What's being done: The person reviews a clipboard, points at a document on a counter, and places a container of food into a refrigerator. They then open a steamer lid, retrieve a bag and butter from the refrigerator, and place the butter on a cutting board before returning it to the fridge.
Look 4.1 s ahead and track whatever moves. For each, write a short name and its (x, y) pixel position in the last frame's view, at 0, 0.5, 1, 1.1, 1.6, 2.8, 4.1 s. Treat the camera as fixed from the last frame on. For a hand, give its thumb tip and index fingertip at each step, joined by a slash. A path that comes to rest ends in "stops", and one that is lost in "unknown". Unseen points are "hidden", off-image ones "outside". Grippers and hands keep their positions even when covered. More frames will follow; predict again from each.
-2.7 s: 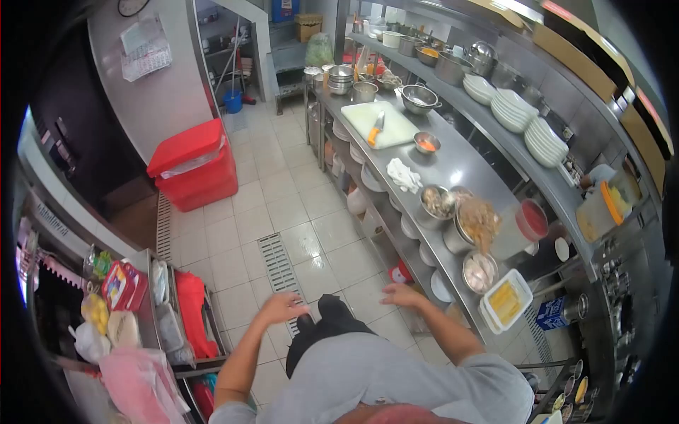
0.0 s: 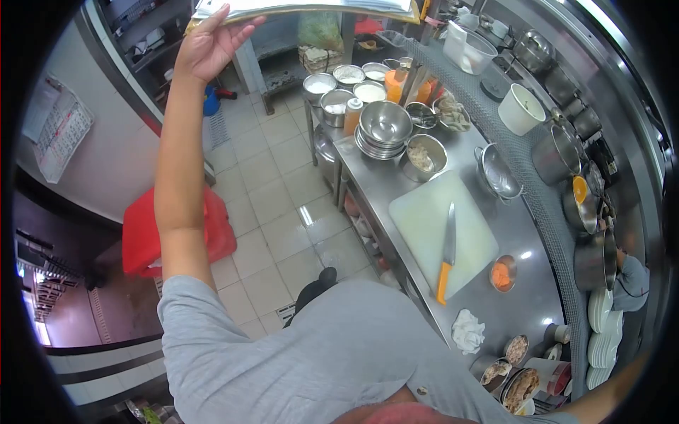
clipboard with papers: hidden hidden (324, 22) (323, 22) (305, 15) (494, 58) (494, 259)

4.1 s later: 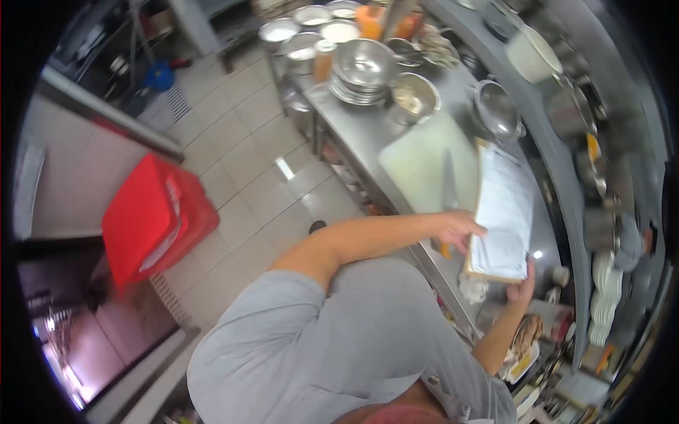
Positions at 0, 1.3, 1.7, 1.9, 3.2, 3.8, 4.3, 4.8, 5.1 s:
clipboard with papers: (502, 212) (481, 192) (486, 197) (472, 192) (464, 201) (456, 191) (457, 187) stops
left hand: (486, 231)/(488, 232) (466, 206)/(466, 205) (476, 197)/(479, 207) (462, 201)/(463, 206) (448, 229)/(448, 237) (440, 222)/(442, 230) (443, 217)/(446, 225) (440, 211)/(447, 216) (443, 210)/(450, 216)
right hand: (531, 259)/(520, 250) (518, 233)/(511, 231) (514, 229)/(514, 229) (506, 225)/(506, 226) outside outside outside outside outside

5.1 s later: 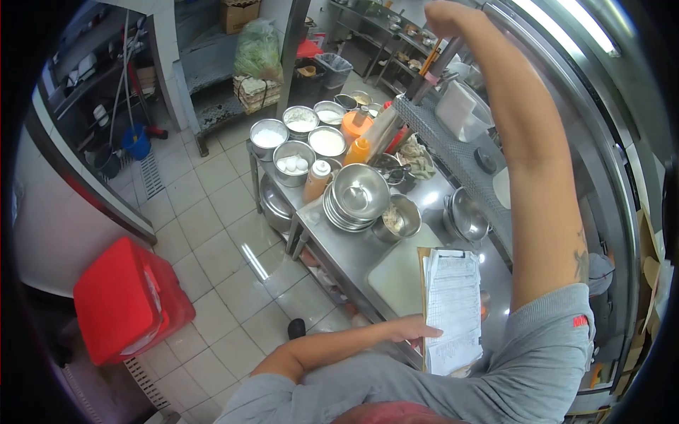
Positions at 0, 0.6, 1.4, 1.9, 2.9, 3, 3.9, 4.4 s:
clipboard with papers: (451, 310) (458, 314) (493, 404) outside hidden hidden hidden hidden
left hand: (443, 333)/(444, 332) (449, 334)/(449, 335) (476, 413)/(471, 413) outside outside outside outside outside
right hand: (442, 28)/(440, 29) (463, 0)/outside outside outside unknown

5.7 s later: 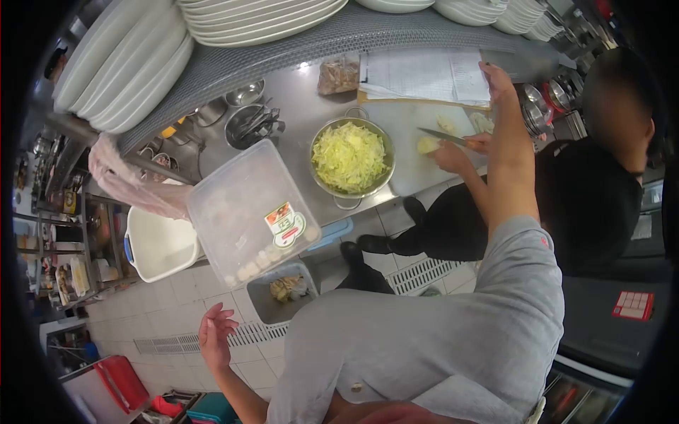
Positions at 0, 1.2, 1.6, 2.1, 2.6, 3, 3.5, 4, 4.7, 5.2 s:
clipboard with papers: (424, 76) (420, 101) stops
orange pencil: hidden hidden (441, 100) (456, 92) (476, 83) stops
left hand: (208, 318)/(219, 306) (239, 262)/(247, 253) (226, 293)/(234, 279) (208, 291)/(203, 283) (216, 274)/(213, 276) (219, 277)/(215, 270) (226, 309)/(229, 306) (269, 336)/(272, 337) (302, 335)/(304, 336) (312, 334)/(312, 333)
right hand: (479, 63)/(474, 62) (452, 91)/(452, 92) (442, 100)/(444, 95) (409, 82)/(415, 74) (298, 224)/(314, 221) (304, 219)/(312, 216) (366, 220)/(366, 220) (379, 155)/(387, 140) (418, 98)/(422, 91) (433, 97)/(432, 88)

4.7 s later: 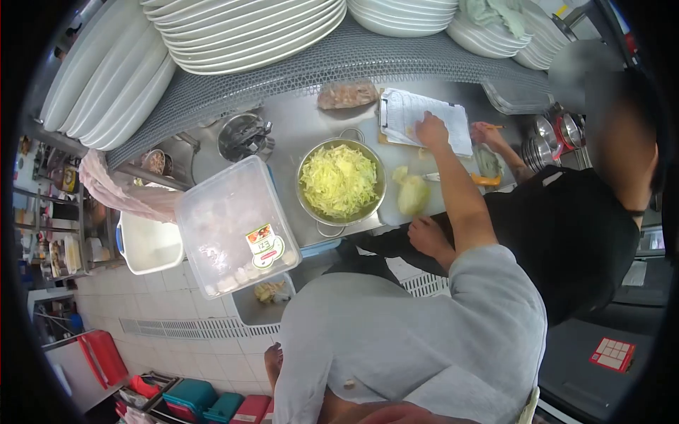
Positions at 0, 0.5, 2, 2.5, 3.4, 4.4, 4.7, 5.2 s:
left hand: (277, 344)/(279, 344) (287, 343)/(288, 342) (217, 335)/(219, 333) (234, 337)/(235, 337) (253, 362)/(257, 362) (259, 355)/(263, 356) (261, 355)/(264, 356) (266, 356)/(268, 355)
right hand: (421, 124)/(427, 116) (438, 123)/(438, 113) (397, 162)/(407, 140) (420, 123)/(422, 107) (402, 115)/(398, 100) (439, 117)/(437, 102) (445, 126)/(440, 111) (444, 112)/(443, 105)

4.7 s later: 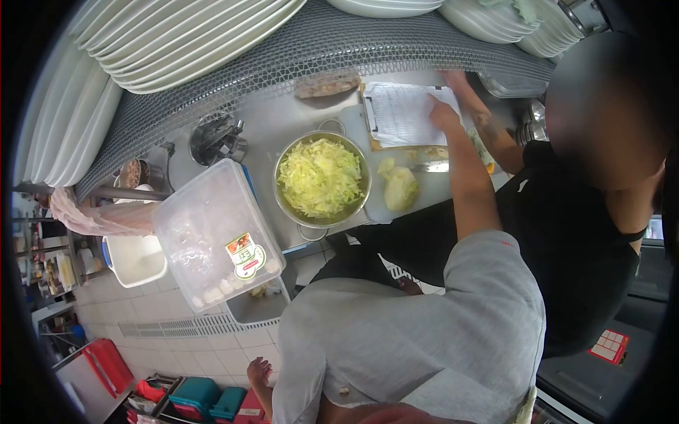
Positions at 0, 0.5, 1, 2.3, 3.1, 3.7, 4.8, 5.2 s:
left hand: (256, 356)/(260, 356) (262, 357)/(264, 355) (265, 358)/(267, 357) (256, 358)/(259, 355) (227, 346)/(229, 342) (247, 352)/(251, 349) (194, 302)/(191, 290) (188, 301)/(192, 290)
right hand: (435, 112)/(429, 96) (433, 97)/(431, 89) (433, 89)/(435, 91) (430, 118)/(430, 107) (327, 301)/(331, 289) (324, 284)/(326, 272) (279, 278)/(285, 258) (278, 277)/(283, 258)

